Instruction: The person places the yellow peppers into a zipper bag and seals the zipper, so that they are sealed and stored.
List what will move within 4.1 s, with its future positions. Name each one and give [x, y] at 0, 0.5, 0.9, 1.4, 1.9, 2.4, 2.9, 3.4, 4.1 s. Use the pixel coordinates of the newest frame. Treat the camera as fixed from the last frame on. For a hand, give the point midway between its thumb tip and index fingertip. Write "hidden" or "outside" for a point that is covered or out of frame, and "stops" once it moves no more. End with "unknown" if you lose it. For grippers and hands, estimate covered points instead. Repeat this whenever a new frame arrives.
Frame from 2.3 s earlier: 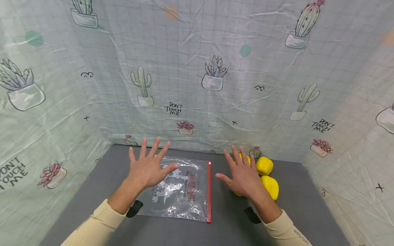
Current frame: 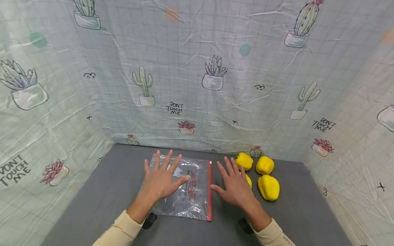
left hand: [183, 167] [186, 170] [189, 173] unknown

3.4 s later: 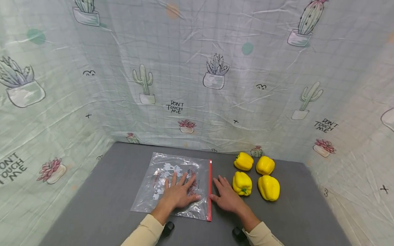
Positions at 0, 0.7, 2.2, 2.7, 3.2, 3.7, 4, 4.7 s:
right hand: [211, 189] [208, 193] [207, 193] [207, 193] [208, 193] [207, 193] [209, 189] [219, 175]

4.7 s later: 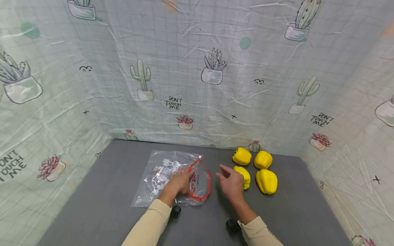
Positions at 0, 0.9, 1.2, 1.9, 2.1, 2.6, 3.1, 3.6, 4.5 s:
yellow bell pepper: [242, 178] [240, 177] [240, 178] [240, 176] [240, 176] [235, 175] [230, 174] [223, 173] [213, 172]
right hand: [217, 170] [239, 166] [242, 169] [241, 174] [241, 174] [236, 174] [229, 172] [222, 172] [211, 172]

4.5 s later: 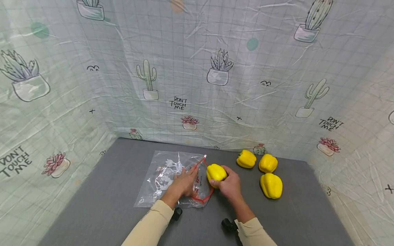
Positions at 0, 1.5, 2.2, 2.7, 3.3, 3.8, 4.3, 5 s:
yellow bell pepper: [216, 174] [209, 176] [208, 174] [208, 173] [206, 173] [205, 171] [203, 170] [199, 169]
right hand: [214, 174] [206, 175] [207, 172] [207, 173] [207, 173] [206, 172] stops

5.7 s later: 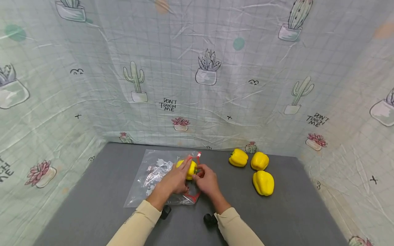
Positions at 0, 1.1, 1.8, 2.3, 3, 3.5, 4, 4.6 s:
right hand: [193, 172] [191, 172] [194, 173] [191, 173] [200, 167] [214, 160] [229, 152] [239, 153]

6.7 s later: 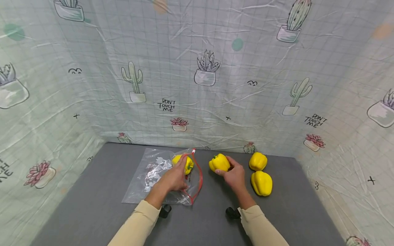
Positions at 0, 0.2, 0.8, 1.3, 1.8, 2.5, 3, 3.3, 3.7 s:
yellow bell pepper: [219, 163] [216, 163] [207, 166] [199, 171] [198, 173] [194, 170] [195, 167] [192, 167] [191, 169]
right hand: [220, 163] [217, 164] [208, 165] [200, 169] [197, 173] [193, 170] [194, 169] [190, 168] [192, 172]

